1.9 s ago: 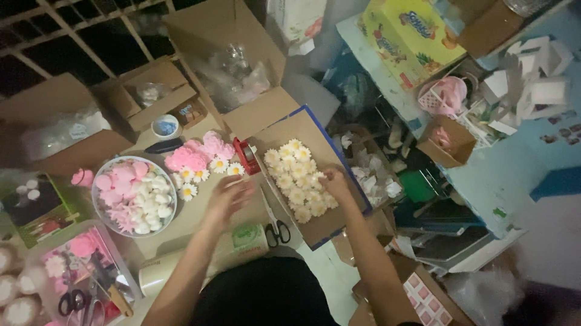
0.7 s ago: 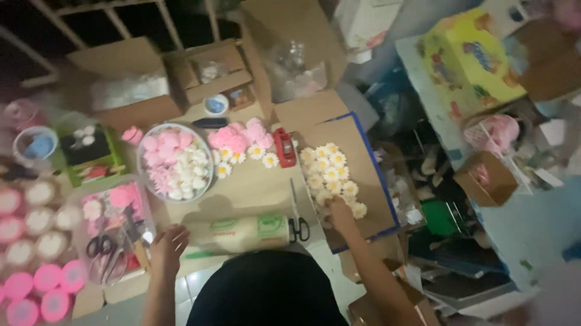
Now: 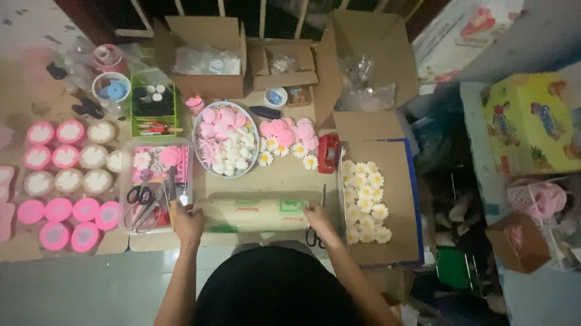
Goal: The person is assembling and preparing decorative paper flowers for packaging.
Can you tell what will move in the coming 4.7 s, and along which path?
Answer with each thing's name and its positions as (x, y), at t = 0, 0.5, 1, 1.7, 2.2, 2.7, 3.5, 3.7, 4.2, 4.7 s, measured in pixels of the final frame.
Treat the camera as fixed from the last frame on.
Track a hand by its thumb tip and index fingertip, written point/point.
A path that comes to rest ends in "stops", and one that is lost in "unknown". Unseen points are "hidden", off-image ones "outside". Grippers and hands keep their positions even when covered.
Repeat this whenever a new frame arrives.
roll of plastic wrap with green print: (254, 215) (244, 200) (245, 200) (247, 197) (246, 195) (247, 205) (251, 192) (250, 194) (247, 200) (247, 200)
white daisy with yellow center: (310, 162) (310, 162) (310, 162) (310, 162) (310, 162) (310, 162) (306, 157) (301, 161) (287, 156) (273, 171)
left hand: (201, 209)/(191, 205) (249, 202)/(239, 190) (266, 183)/(263, 183) (266, 178)/(266, 175) (263, 207)/(269, 173) (264, 206)/(268, 182) (282, 165)/(284, 162) (280, 165)/(282, 163) (282, 167)/(283, 162) (280, 162)/(281, 159)
right hand: (304, 207)/(305, 207) (297, 188)/(296, 188) (296, 185)/(295, 186) (280, 177)/(279, 175) (281, 177)/(279, 175) (282, 179)/(277, 177) (306, 159)/(311, 151) (302, 161)/(310, 151) (285, 160)/(282, 154) (284, 155)/(272, 163)

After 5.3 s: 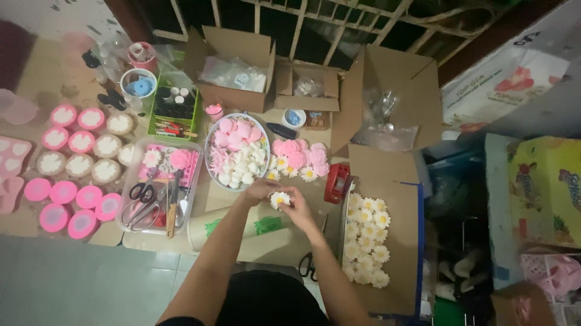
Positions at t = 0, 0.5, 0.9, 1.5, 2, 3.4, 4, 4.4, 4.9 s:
black-handled scissors: (310, 256) (310, 256) (310, 256) (310, 256) (310, 256) (313, 233) (309, 235) (305, 234) (288, 226)
white daisy with yellow center: (280, 200) (283, 195) (282, 199) (281, 199) (282, 192) (279, 190) (278, 185) (276, 182) (282, 173)
left hand: (282, 189)/(283, 189) (274, 199)/(272, 191) (270, 186)/(273, 187) (282, 194)/(286, 187) (281, 197)/(280, 192) (280, 188)/(279, 185) (277, 184)/(277, 182) (275, 180)/(274, 178) (279, 172)/(279, 170)
right hand: (279, 203)/(285, 188) (282, 201)/(281, 195) (282, 204)/(282, 199) (281, 204)/(279, 189) (283, 200)/(282, 195) (310, 255)/(333, 239) (314, 249)/(329, 231) (308, 247)/(322, 235) (286, 240)/(298, 236)

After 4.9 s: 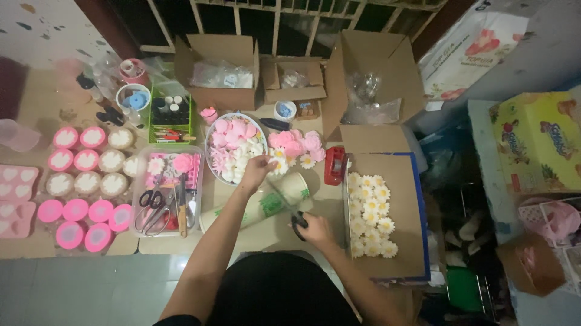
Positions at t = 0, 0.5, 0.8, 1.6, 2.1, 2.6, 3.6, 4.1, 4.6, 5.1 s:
black-handled scissors: (291, 210) (323, 227) (317, 225) stops
white daisy with yellow center: (279, 164) (296, 138) (306, 142) (310, 153) (312, 180) (311, 191) (290, 151) (288, 153) (293, 154) (297, 155)
left hand: (276, 164)/(276, 162) (288, 136)/(292, 135) (297, 138)/(300, 140) (302, 150)/(305, 152) (310, 172)/(311, 170) (310, 180)/(316, 182) (294, 156)/(291, 140) (290, 157)/(289, 143) (294, 157)/(296, 141) (299, 161)/(304, 133)
right hand: (292, 228)/(303, 223) (315, 232)/(323, 237) (318, 187)/(319, 184) (320, 163)/(320, 159) (314, 183)/(314, 173) (320, 185)/(319, 172) (306, 159)/(312, 157) (319, 147)/(321, 149) (302, 158)/(296, 138) (317, 152)/(310, 147)

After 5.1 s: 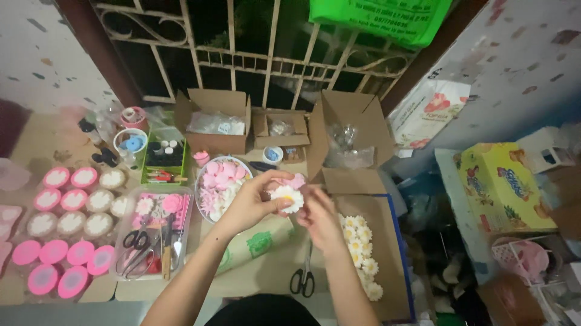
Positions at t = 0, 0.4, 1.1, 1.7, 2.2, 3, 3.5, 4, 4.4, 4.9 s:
white daisy with yellow center: (287, 199) (300, 194) (302, 203) (313, 210) (336, 234) (361, 256) (371, 270) (369, 267) (360, 261) hidden
left hand: (288, 203)/(293, 179) (300, 209)/(296, 163) (302, 210)/(296, 177) (316, 216)/(313, 187) (333, 241)/(350, 229) (317, 246)/(311, 237) (189, 233)/(195, 223) (186, 249)/(196, 244) (176, 258)/(177, 259) (191, 270)/(192, 272)
right hand: (304, 198)/(298, 193) (308, 200)/(308, 192) (319, 192)/(320, 192) (316, 203)/(309, 195) (331, 228)/(326, 229) (361, 264)/(359, 260) (371, 270)/(376, 270) (357, 271)/(364, 267) (373, 257)/(373, 257) (289, 222)/(288, 219)

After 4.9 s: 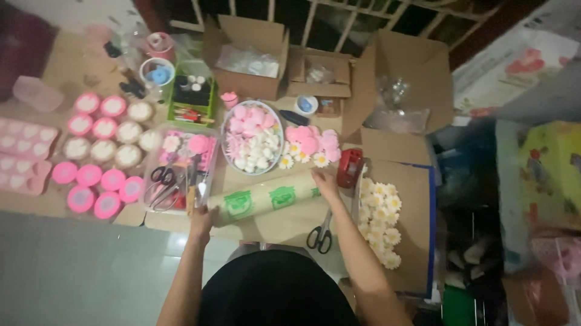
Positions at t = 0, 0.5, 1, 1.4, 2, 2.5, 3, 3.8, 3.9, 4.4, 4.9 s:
roll of plastic wrap with green print: (265, 197) (271, 194) (268, 191) (265, 194) (267, 194) (268, 192) (270, 192) (270, 187) (270, 192) (268, 186) (266, 181)
left hand: (214, 205)/(215, 206) (227, 193)/(226, 187) (227, 191)/(223, 186) (247, 190)/(241, 170) (265, 188)/(265, 187) (267, 190)/(267, 187) (269, 187)/(271, 175) (280, 191)/(283, 190) stops
right hand: (314, 172)/(314, 169) (315, 194)/(320, 195) (267, 183)/(268, 178) (273, 177)/(273, 175) (279, 202)/(282, 186) (280, 194)/(282, 191) (293, 187)/(292, 186) (297, 206)/(290, 172) (298, 211)/(290, 179) (279, 159)/(287, 139) (276, 154)/(288, 139)

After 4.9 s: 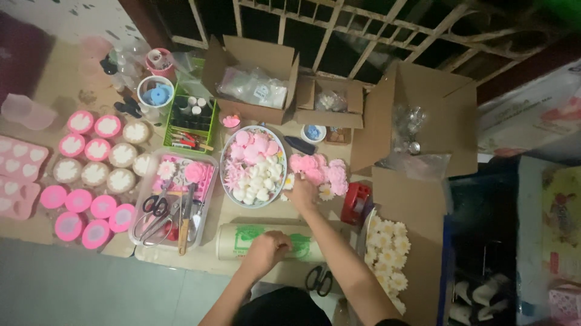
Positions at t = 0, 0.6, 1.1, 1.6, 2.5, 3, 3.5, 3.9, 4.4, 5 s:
roll of plastic wrap with green print: (272, 243) (280, 253) (279, 253) (277, 252) (282, 246) stops
white daisy with yellow center: (295, 179) (310, 199) (314, 209) (283, 222) (283, 228) (286, 228) stops
left hand: (286, 250)/(288, 247) (290, 245)/(291, 242) (289, 230)/(290, 228) (292, 226)/(291, 220) (286, 216)/(286, 216) (278, 208)/(276, 211) (282, 221)/(281, 220) (283, 224)/(285, 220) (289, 230)/(289, 220) (289, 226)/(285, 223)
right hand: (283, 193)/(298, 177) (312, 211)/(318, 193) (314, 216)/(317, 205) (291, 217)/(287, 212) (282, 239)/(292, 214) (286, 237)/(287, 220) (287, 240)/(288, 230) (287, 240)/(285, 222) (286, 235)/(290, 226) (321, 294)/(328, 289)

